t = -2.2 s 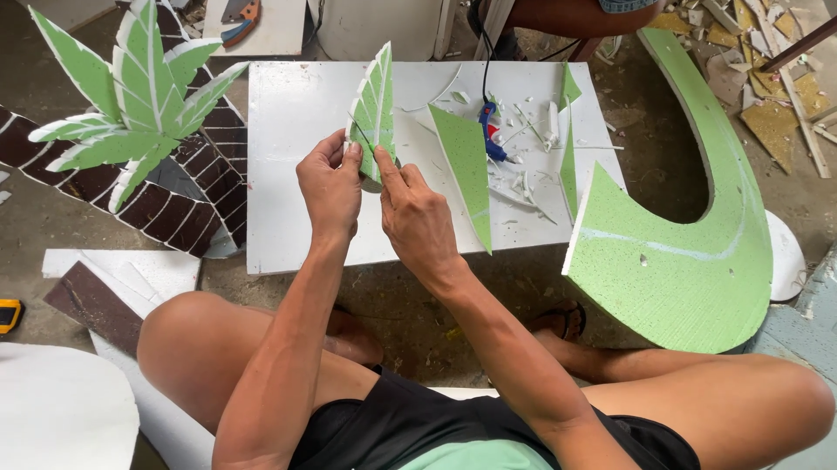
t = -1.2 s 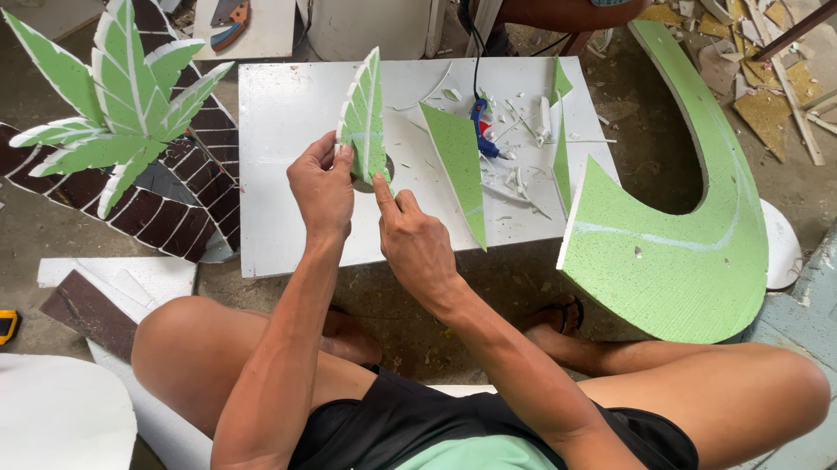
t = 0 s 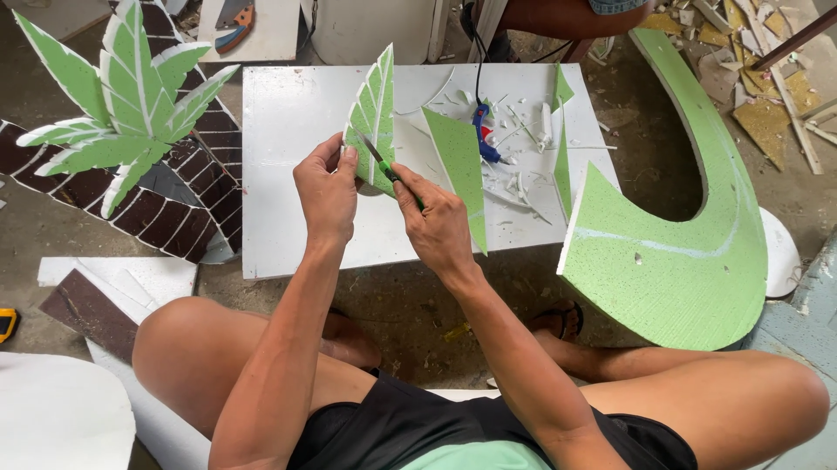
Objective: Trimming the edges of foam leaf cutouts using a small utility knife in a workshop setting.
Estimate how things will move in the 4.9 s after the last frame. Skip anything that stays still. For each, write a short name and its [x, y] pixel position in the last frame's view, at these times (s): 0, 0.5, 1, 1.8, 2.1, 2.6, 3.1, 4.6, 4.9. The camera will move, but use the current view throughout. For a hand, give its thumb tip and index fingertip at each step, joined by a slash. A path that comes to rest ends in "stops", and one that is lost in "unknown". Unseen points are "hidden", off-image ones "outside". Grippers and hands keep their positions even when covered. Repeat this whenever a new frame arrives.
green foam leaf cutout with white veins: [373, 121] [371, 118] [372, 119] [390, 116] [389, 116] [381, 115] [371, 106] [371, 115] [372, 114]
green utility knife: [387, 171] [390, 179] [405, 172] [385, 168] [383, 175] [385, 195] [384, 166] [383, 194] [407, 179]
right hand: [397, 183]/[389, 164] [402, 191]/[393, 176] [415, 187]/[410, 170] [394, 183]/[385, 160] [395, 193]/[386, 169] [396, 215]/[387, 192] [397, 193]/[387, 158] [395, 230]/[383, 190] [421, 202]/[418, 174]

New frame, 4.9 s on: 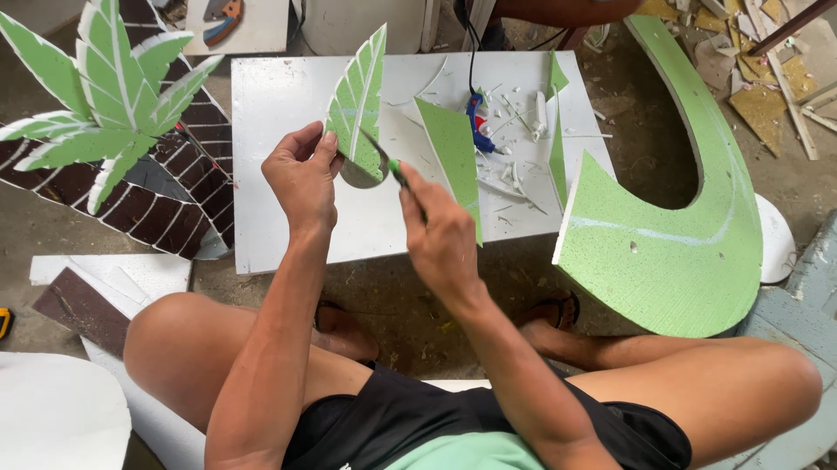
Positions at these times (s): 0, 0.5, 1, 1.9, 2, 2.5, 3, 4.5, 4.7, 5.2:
green foam leaf cutout with white veins: [358, 103] [359, 101] [358, 100] [361, 97] [360, 98] [379, 103] [367, 96] [350, 132] [350, 134] [355, 143]
green utility knife: [395, 168] [371, 167] [377, 173] [368, 149] [363, 147] [367, 165] [435, 140] [369, 133] [369, 144] [376, 169]
left hand: [330, 133]/[316, 124] [329, 135]/[317, 123] [332, 134]/[318, 122] [332, 133]/[319, 122] [333, 134]/[320, 123] [339, 136]/[326, 123] [348, 151]/[340, 123] [345, 129]/[338, 117] stops
right hand: [409, 192]/[406, 163] [380, 181]/[374, 163] [386, 185]/[378, 167] [378, 163]/[369, 141] [372, 161]/[364, 139] [379, 181]/[374, 158] [405, 156]/[421, 152] [379, 148]/[373, 125] [379, 163]/[373, 139] [385, 188]/[380, 162]

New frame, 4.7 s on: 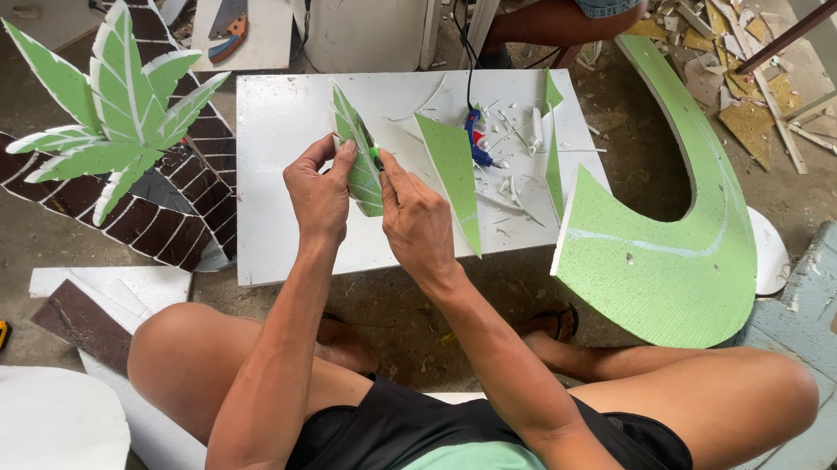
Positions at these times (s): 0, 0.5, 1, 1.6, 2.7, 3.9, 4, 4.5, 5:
green foam leaf cutout with white veins: [356, 146] [360, 154] [353, 143] [355, 146] [355, 152] [386, 175] [382, 167] [385, 171] [361, 150]
green utility knife: [375, 155] [381, 179] [372, 143] [365, 152] [378, 162] [393, 110] [408, 109] [402, 113] [407, 167]
left hand: [349, 142]/[342, 132] [349, 144]/[341, 135] [352, 144]/[343, 136] [348, 142]/[338, 134] [345, 148]/[339, 141] [376, 155]/[371, 144] [371, 151]/[367, 140] [383, 157]/[374, 150] [347, 137]/[336, 134]
right hand: [385, 173]/[380, 150] [390, 197]/[385, 173] [382, 169]/[377, 136] [377, 187]/[369, 151] [390, 179]/[382, 154] [383, 135]/[386, 133] [400, 131]/[400, 135] [378, 144]/[396, 129] [416, 181]/[419, 160]

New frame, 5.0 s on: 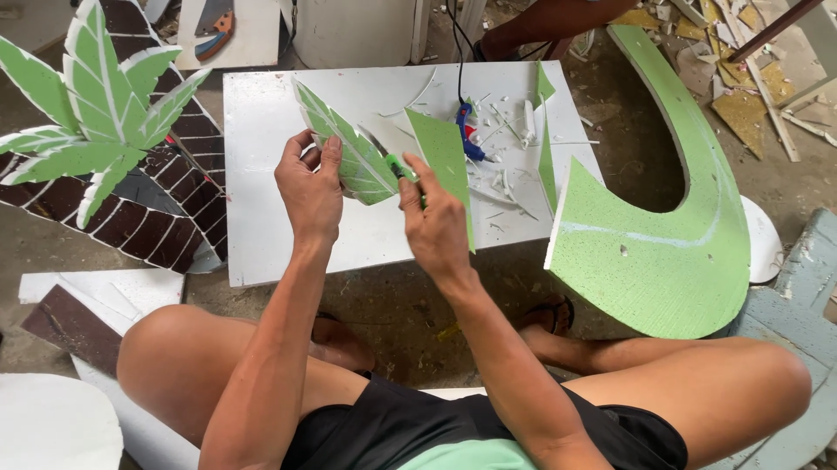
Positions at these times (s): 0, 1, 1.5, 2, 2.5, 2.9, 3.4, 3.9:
green foam leaf cutout with white veins: [348, 148] [341, 150] [338, 146] [330, 143] [337, 146] [339, 145] [349, 165] [350, 136]
green utility knife: [395, 164] [375, 185] [393, 186] [361, 163] [372, 187] [399, 161] [426, 137] [413, 162]
left hand: [333, 135]/[323, 132] [331, 141]/[323, 139] [322, 136]/[318, 135] [323, 137]/[317, 140] [324, 139]/[318, 142] [325, 136]/[321, 136] [333, 140]/[334, 138] [357, 157]/[354, 153]
right hand: [404, 178]/[406, 157] [387, 202]/[379, 179] [406, 208]/[401, 183] [373, 193]/[362, 159] [386, 222]/[373, 182] [409, 188]/[407, 155] [411, 149]/[412, 164] [420, 174]/[417, 169]

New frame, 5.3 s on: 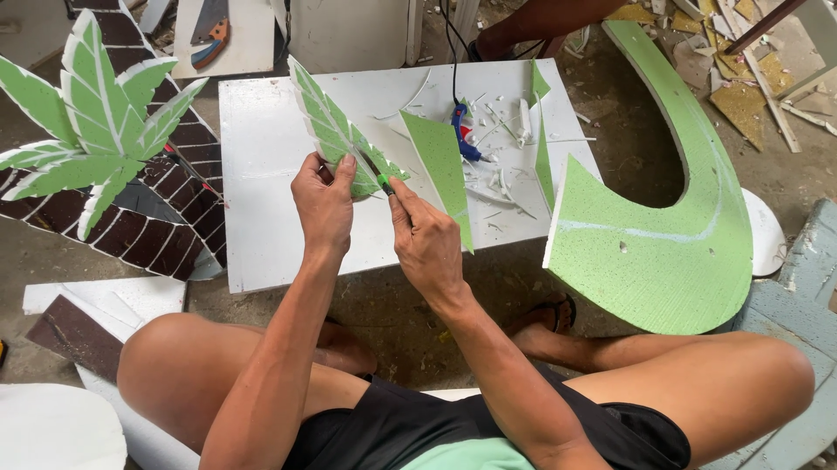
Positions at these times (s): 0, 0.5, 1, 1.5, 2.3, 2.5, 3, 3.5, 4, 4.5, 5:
green foam leaf cutout with white veins: [337, 134] [334, 133] [342, 146] [343, 138] [328, 134] [326, 133] [319, 131] stops
green utility knife: [385, 183] [384, 184] [412, 173] [409, 170] [384, 183] [384, 179] [379, 201] [388, 167] [363, 166] [368, 187] [399, 184]
left hand: [346, 158]/[340, 153] [344, 156]/[340, 151] [353, 152]/[347, 160] [357, 157]/[348, 148] [341, 155]/[333, 149] [342, 154]/[332, 148] [333, 150]/[321, 144] stops
right hand: [396, 196]/[388, 177] [398, 198]/[388, 178] [391, 194]/[403, 197] [415, 185]/[416, 169] [395, 202]/[387, 181] [395, 198]/[386, 176] [392, 224]/[383, 198] [398, 193]/[393, 164] [377, 194]/[366, 162] [383, 220]/[370, 185] [410, 206]/[407, 178]

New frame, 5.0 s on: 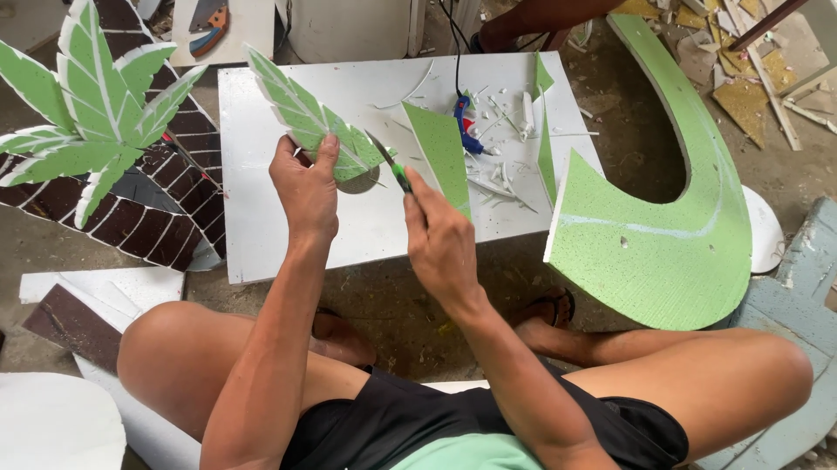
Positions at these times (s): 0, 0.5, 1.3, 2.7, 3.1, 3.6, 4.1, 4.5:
green foam leaf cutout with white veins: [313, 120] [314, 121] [318, 118] [315, 122] [287, 118] [297, 115] [293, 116] [279, 114]
green utility knife: [399, 172] [378, 170] [388, 155] [390, 185] [384, 217] [368, 164] [366, 185] [383, 172]
left hand: [331, 136]/[316, 131] [329, 137]/[315, 130] [336, 139]/[320, 129] [324, 135]/[308, 132] [302, 127]/[285, 125] [312, 130]/[292, 128] [308, 133]/[291, 132] [301, 127]/[284, 125]
right hand: [411, 195]/[407, 167] [387, 182]/[382, 161] [395, 173]/[392, 152] [399, 199]/[393, 181] [393, 233]/[388, 214] [380, 194]/[370, 159] [377, 220]/[367, 182] [394, 193]/[392, 166]

